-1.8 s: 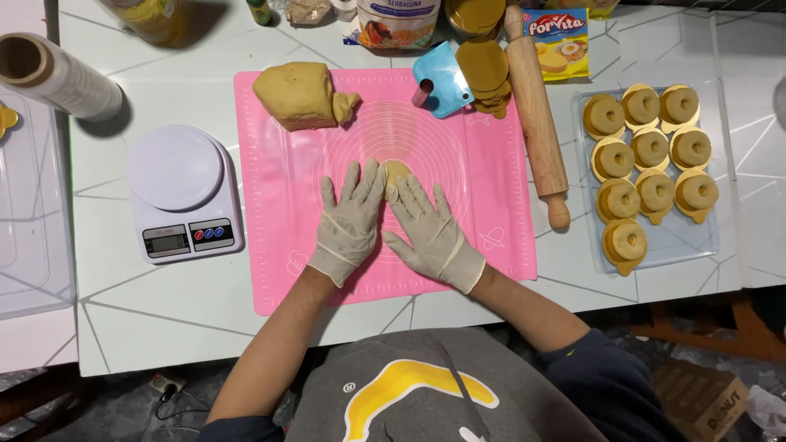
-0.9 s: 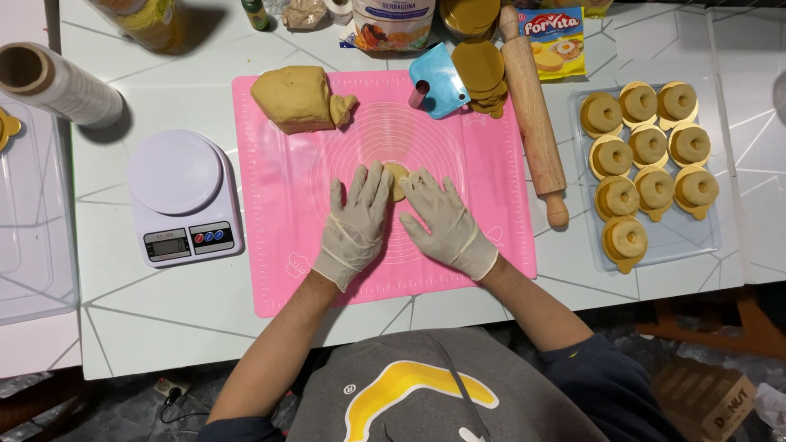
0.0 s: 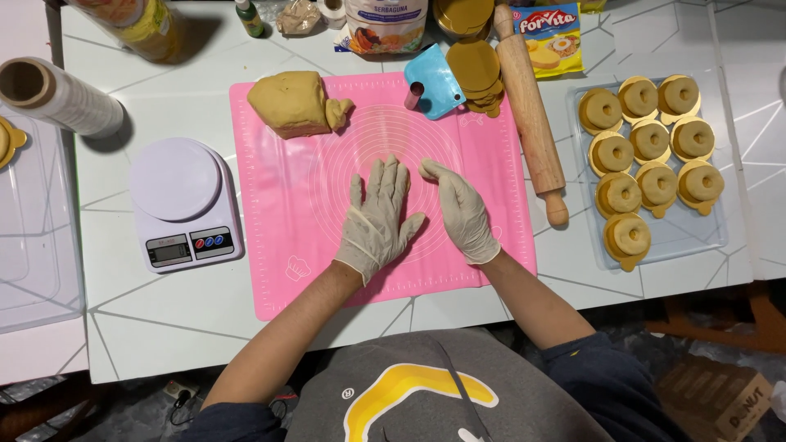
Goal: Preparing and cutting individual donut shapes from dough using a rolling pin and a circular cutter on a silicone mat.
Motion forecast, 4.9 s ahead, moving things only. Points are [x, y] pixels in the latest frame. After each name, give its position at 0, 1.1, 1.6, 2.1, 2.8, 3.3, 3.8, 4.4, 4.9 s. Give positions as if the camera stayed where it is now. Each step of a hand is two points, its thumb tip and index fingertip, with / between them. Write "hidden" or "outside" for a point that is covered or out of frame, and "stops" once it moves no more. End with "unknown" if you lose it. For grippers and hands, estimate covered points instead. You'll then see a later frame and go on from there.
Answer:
left hand: [425, 216]/[405, 168] [379, 210]/[361, 165] [361, 211]/[356, 163] [360, 210]/[356, 163] [374, 212]/[380, 165] [374, 217]/[387, 170] [373, 209]/[378, 167] [375, 213]/[387, 167] [369, 209]/[372, 171]
right hand: [440, 180]/[421, 164] [375, 208]/[377, 163] [368, 220]/[369, 177] [378, 226]/[374, 186] [384, 238]/[391, 189] [385, 233]/[400, 184] [378, 225]/[394, 176] [381, 214]/[395, 168] [383, 210]/[395, 163]

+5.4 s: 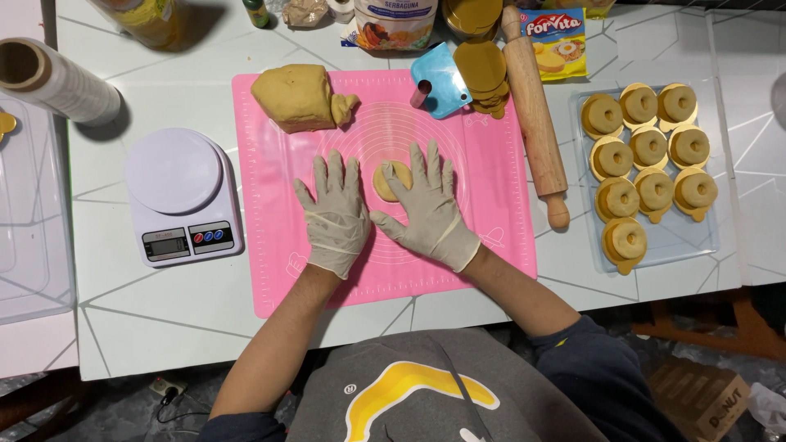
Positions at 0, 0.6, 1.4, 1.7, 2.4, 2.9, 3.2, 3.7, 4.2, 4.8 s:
left hand: [358, 204]/[354, 160] [353, 204]/[352, 160] [367, 200]/[374, 157] [382, 211]/[388, 167] [384, 223]/[387, 169] [384, 218]/[387, 168] [386, 211]/[382, 167] [381, 206]/[361, 160] [367, 203]/[362, 159] [366, 205]/[362, 159]
right hand: [371, 219]/[385, 168] [368, 234]/[374, 181] [385, 239]/[389, 190] [387, 234]/[392, 189] [385, 219]/[396, 178] [390, 214]/[402, 170] [390, 217]/[407, 168] [378, 210]/[386, 160] [373, 219]/[380, 168] [377, 228]/[378, 180]

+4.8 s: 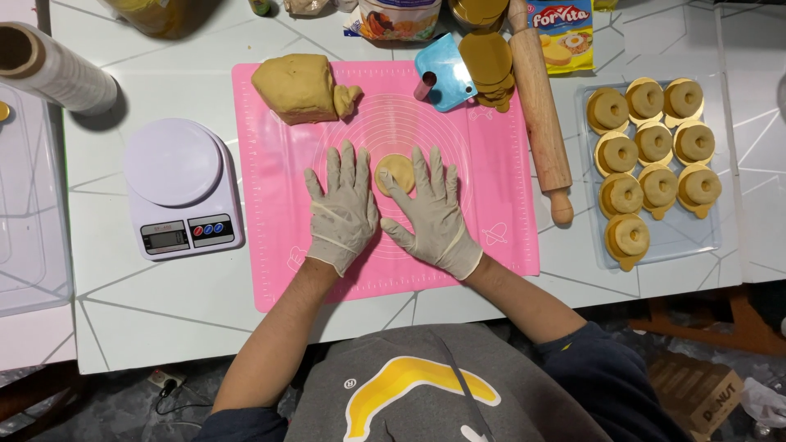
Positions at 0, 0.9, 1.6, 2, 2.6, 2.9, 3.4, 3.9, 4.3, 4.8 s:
small metal cylinder cutter: [426, 85] [426, 85] [430, 83] [451, 126] [402, 172] [399, 172] stops
left hand: [369, 199]/[365, 152] [419, 210]/[407, 161] [338, 174]/[353, 144] [397, 197]/[403, 165] [352, 177]/[358, 140] [353, 178]/[359, 139] [355, 181]/[359, 141] stops
right hand: [380, 223]/[381, 174] [432, 172]/[434, 143] [422, 89]/[433, 90] [431, 142]/[434, 122] [401, 179]/[399, 162] [400, 183]/[402, 169] [396, 176]/[398, 165] [402, 195]/[397, 181] [400, 181]/[398, 167] [388, 188]/[392, 179]

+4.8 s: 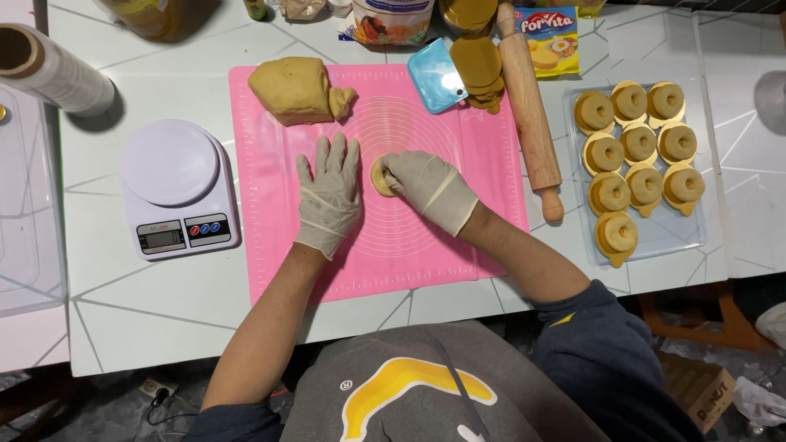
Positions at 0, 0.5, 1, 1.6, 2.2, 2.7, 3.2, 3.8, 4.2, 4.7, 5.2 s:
small metal cylinder cutter: [389, 173] [444, 132] [446, 143] [437, 148] [435, 149] [435, 149] [423, 157] [391, 172] [395, 165] [447, 123] [449, 123]
tiny round dough plug: hidden [389, 175] hidden hidden [388, 173] [379, 158] [354, 140] [331, 137] [329, 139] [328, 127] [338, 115]
left hand: [352, 184]/[357, 142] [352, 179]/[356, 142] [393, 174]/[399, 152] [399, 187]/[392, 171] [401, 181]/[396, 164] [385, 163]/[382, 146] [369, 146]/[360, 137] [342, 144]/[329, 125] [339, 144]/[324, 120] [340, 130]/[326, 115] [352, 89]/[338, 102]
right hand: [384, 187]/[387, 178] [446, 127]/[444, 108] [449, 147]/[457, 127] [440, 154]/[444, 136] [439, 153]/[441, 138] [440, 154]/[442, 138] [427, 164]/[433, 142] [389, 181]/[387, 161] [396, 164]/[392, 141] [451, 130]/[453, 112] [458, 129]/[455, 117]

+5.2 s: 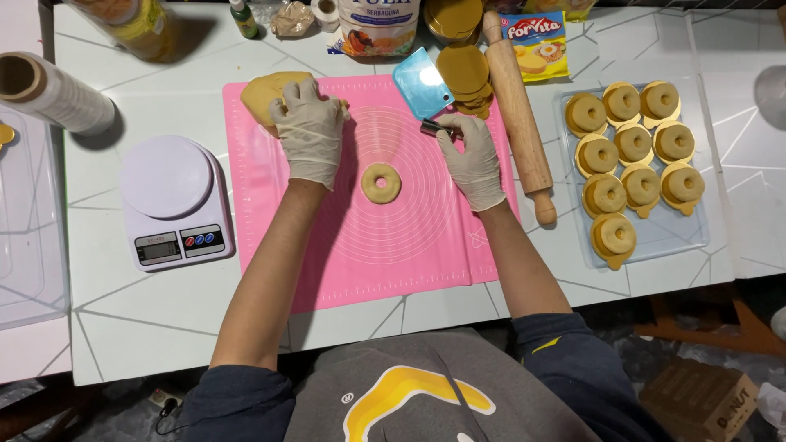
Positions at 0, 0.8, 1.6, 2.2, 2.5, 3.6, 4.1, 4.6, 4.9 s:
round gold cake board: [462, 69] [462, 69] [459, 67] [461, 68] [459, 70] [356, 161] [325, 148] [330, 149] [366, 168]
tiny round dough plug: [324, 124] [338, 106] stops
left hand: [340, 99]/[327, 113] [375, 176]/[372, 159] [369, 176]/[368, 158] [371, 172]/[369, 157] [371, 173]/[370, 155] [346, 152]/[344, 142] [273, 134]/[311, 124] [290, 128]/[318, 132] [336, 140]/[363, 156]
right hand: [442, 134]/[439, 123] [412, 155]/[408, 138] [435, 81]/[469, 50] [448, 84]/[473, 39] [442, 93]/[468, 49] [362, 203]/[375, 132] [377, 174]/[374, 157] [363, 186]/[364, 171] [372, 170]/[375, 152]

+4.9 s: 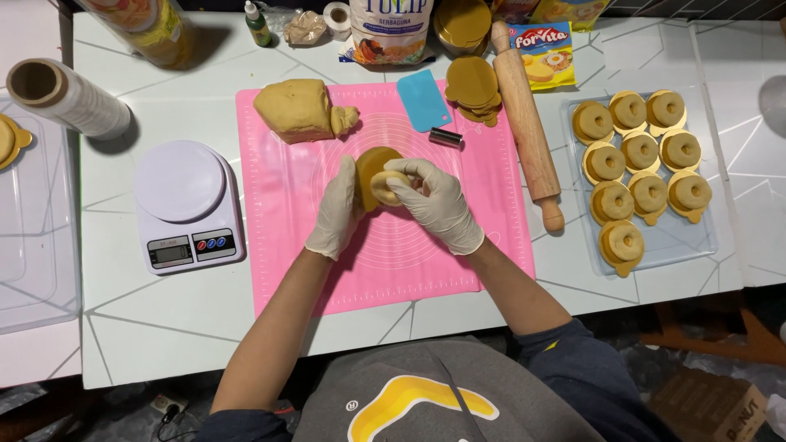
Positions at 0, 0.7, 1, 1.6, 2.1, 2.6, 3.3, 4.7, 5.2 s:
round dough piece shaped into a donut: [389, 187] [382, 175] [380, 173] [367, 170] [388, 175] [469, 174] [678, 235] stops
round gold cake board: [379, 176] [378, 178] [376, 175] [365, 172] [387, 179] [467, 179] [676, 240] [676, 234] [676, 234]
left hand: [352, 148]/[377, 164] [382, 158]/[380, 161] [379, 160]/[378, 157] [371, 165]/[357, 153] [355, 170]/[358, 172] [370, 163]/[393, 156] [363, 160]/[386, 163] [228, 194]/[220, 178] [337, 133]/[368, 101]
right hand: [387, 178]/[390, 160] [413, 181]/[393, 144] [406, 184]/[396, 138] [409, 177]/[391, 146] [413, 169]/[404, 160] [492, 185]/[484, 181] [706, 250]/[696, 261] [473, 207]/[466, 199] [474, 208]/[467, 200]

